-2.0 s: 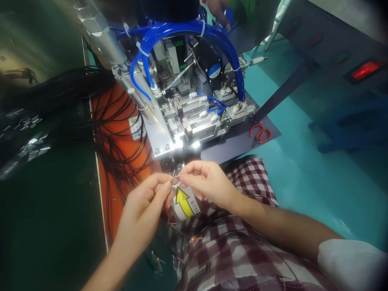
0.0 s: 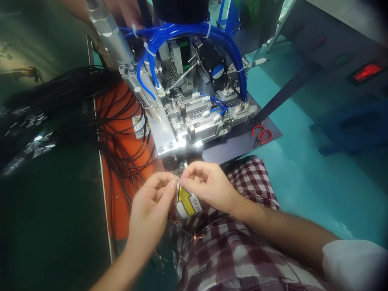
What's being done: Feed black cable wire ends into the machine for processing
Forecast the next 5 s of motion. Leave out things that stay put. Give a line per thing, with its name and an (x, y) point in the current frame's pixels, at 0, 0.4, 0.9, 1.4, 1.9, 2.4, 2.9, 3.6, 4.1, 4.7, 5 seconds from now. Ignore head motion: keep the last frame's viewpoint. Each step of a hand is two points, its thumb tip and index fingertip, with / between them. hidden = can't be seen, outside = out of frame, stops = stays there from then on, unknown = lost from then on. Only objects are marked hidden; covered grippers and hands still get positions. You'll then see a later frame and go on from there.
black cable with stripped wire ends: (178, 179) (174, 180) (173, 181) (177, 179) (178, 179) (185, 170) (185, 166) stops
left hand: (177, 179)/(175, 186) (172, 177)/(172, 186) (172, 177)/(171, 187) (175, 177)/(173, 183) (176, 174)/(174, 182) (181, 175)/(183, 175) (178, 173)/(184, 168) stops
right hand: (178, 186)/(184, 185) (177, 186)/(180, 186) (177, 182)/(179, 184) (179, 180)/(184, 183) (184, 180)/(188, 182) (192, 165)/(193, 168) (190, 163)/(191, 167) (189, 163)/(192, 166) (190, 164)/(193, 167) (192, 166)/(193, 168) (189, 167)/(192, 170)

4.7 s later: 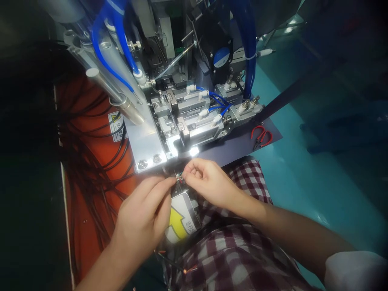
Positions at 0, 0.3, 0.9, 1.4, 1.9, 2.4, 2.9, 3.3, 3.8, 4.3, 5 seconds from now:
right hand: (185, 178)/(187, 181) (181, 181)/(186, 183) (188, 180)/(187, 186) (186, 179)/(186, 181) (186, 175)/(185, 177) (185, 173)/(185, 179) (182, 171)/(184, 179) (183, 171)/(185, 178) (183, 174)/(184, 179) stops

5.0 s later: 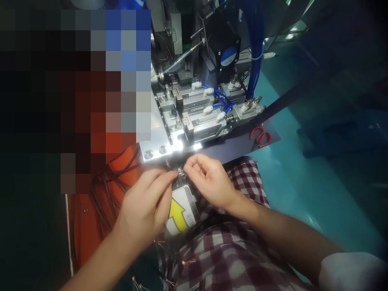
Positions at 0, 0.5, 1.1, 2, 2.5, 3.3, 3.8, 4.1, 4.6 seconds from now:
left hand: (167, 184)/(177, 176) (168, 184)/(177, 176) (167, 184)/(177, 176) (169, 184)/(177, 176) (168, 184)/(177, 175) (168, 183)/(178, 176) (166, 184)/(176, 177) (160, 184)/(172, 176) (157, 185)/(170, 176)
right hand: (187, 169)/(188, 175) (187, 168)/(189, 176) (187, 165)/(187, 172) (185, 168)/(186, 174) (188, 167)/(188, 175) (186, 168)/(186, 174) (185, 161)/(191, 176) (183, 165)/(187, 175) (184, 165)/(188, 175)

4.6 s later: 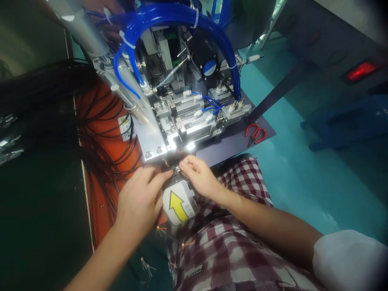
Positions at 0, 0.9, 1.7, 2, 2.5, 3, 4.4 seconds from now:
black cable with stripped wire ends: (175, 171) (175, 171) (174, 171) (162, 178) (150, 184) (151, 184) (141, 196)
left hand: (158, 180)/(170, 174) (154, 182)/(171, 174) (156, 182)/(170, 174) (151, 182)/(154, 176) (128, 191)/(144, 189) (127, 204)/(142, 187) (123, 208)/(134, 197)
right hand: (180, 163)/(185, 171) (178, 164)/(184, 170) (181, 164)/(185, 172) (179, 165)/(185, 172) (175, 167)/(184, 174) (183, 164)/(186, 175) (186, 234)/(187, 245)

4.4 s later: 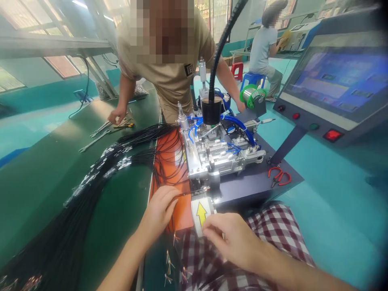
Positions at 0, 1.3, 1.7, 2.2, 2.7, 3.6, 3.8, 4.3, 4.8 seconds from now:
black cable with stripped wire ends: (185, 194) (190, 191) (190, 192) (191, 192) (191, 192) (182, 175) (174, 177) (174, 177) hidden
black cable with stripped wire ends: hidden hidden hidden hidden hidden hidden (172, 212) (169, 222) (204, 207)
left hand: (174, 199)/(180, 195) (181, 202)/(189, 189) (180, 202)/(187, 192) (180, 203)/(188, 191) (181, 203)/(187, 191) (179, 189)/(184, 179) (173, 193)/(179, 190) (167, 203)/(171, 213) (190, 212)/(202, 212)
right hand: (208, 228)/(208, 239) (218, 186)/(218, 197) (231, 198)/(231, 209) (224, 195)/(225, 205) (210, 182)/(214, 194) (226, 216)/(234, 228) (221, 244)/(224, 255) (184, 247)/(184, 247) (216, 195)/(210, 200)

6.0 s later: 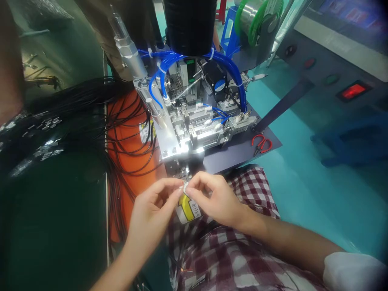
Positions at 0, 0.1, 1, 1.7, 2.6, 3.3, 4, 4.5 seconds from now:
left hand: (185, 189)/(184, 187) (185, 190)/(183, 190) (184, 195)/(183, 196) (183, 195)/(181, 198) (184, 194)/(182, 198) (183, 195)/(182, 198) (180, 188)/(181, 191) (178, 190)/(173, 187)
right hand: (187, 189)/(188, 194) (186, 189)/(187, 195) (192, 184)/(189, 186) (190, 192)/(186, 193) (189, 192)/(189, 198) stops

